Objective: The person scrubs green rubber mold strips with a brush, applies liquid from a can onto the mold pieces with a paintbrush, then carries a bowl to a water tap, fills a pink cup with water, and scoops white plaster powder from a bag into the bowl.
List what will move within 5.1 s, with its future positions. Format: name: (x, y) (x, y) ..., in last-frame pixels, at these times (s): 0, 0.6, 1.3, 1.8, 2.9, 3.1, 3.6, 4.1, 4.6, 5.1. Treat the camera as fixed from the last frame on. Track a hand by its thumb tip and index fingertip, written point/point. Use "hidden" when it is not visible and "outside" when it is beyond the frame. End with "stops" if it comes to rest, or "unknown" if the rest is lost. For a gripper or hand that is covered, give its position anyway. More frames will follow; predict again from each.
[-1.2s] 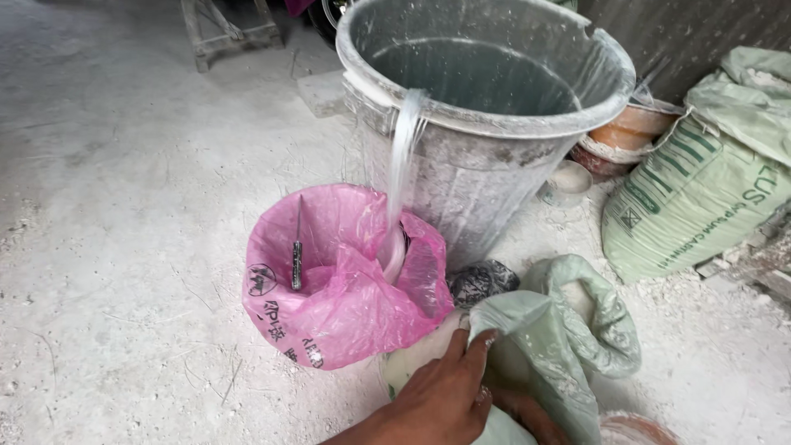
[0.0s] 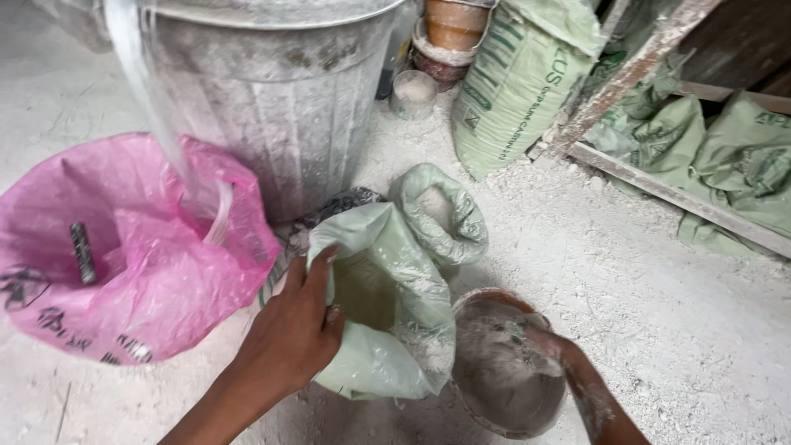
open light green bag of plaster powder: (374, 307) (363, 289) (364, 298) (376, 304) (384, 305) (379, 302) (370, 304) (374, 315) (381, 315) (383, 315)
left hand: (337, 312)/(331, 240) (294, 294)/(306, 241) (329, 346)/(351, 301) (323, 335)/(343, 289) (346, 282)/(337, 242) (339, 280)/(329, 248) (326, 293)/(333, 267) (321, 305)/(331, 280) (325, 302)/(335, 275) (332, 296)/(341, 272)
right hand: (494, 349)/(484, 333) (389, 272)/(391, 266) (357, 294)/(355, 290) (345, 304)/(340, 299) (512, 322)/(500, 321) (509, 326)/(505, 315) (350, 299)/(348, 281) (323, 327)/(320, 324) (383, 279)/(357, 294) (519, 328)/(513, 334)

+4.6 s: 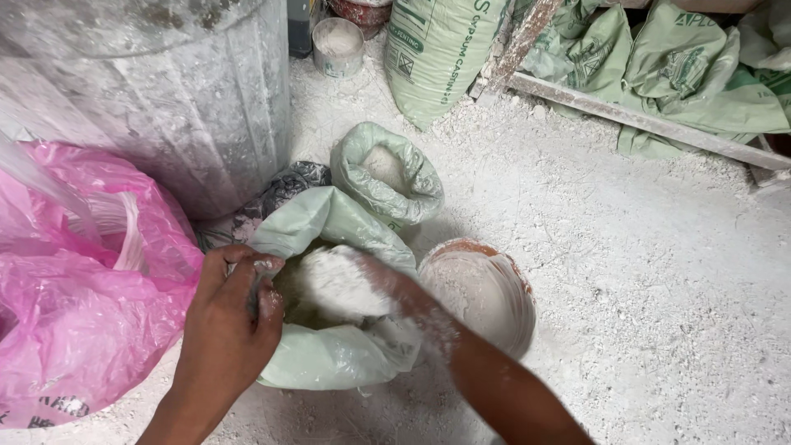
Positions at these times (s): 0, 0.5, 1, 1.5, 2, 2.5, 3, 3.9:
open light green bag of plaster powder: (334, 290) (336, 290) (326, 291) (326, 297) (324, 294) (323, 292) (333, 290) (308, 255)
left hand: (268, 291)/(273, 260) (276, 283)/(281, 256) (268, 291)/(269, 260) (266, 307)/(269, 275) (267, 303)/(269, 270) (268, 291)/(260, 255) (289, 273)/(254, 265) (193, 243)/(179, 252)
right hand: (335, 250)/(314, 271) (482, 267)/(477, 274) (393, 266)/(382, 260) (290, 323)/(281, 325) (294, 301)/(286, 305) (315, 282)/(302, 290) (459, 273)/(453, 282) (364, 195)/(368, 137)

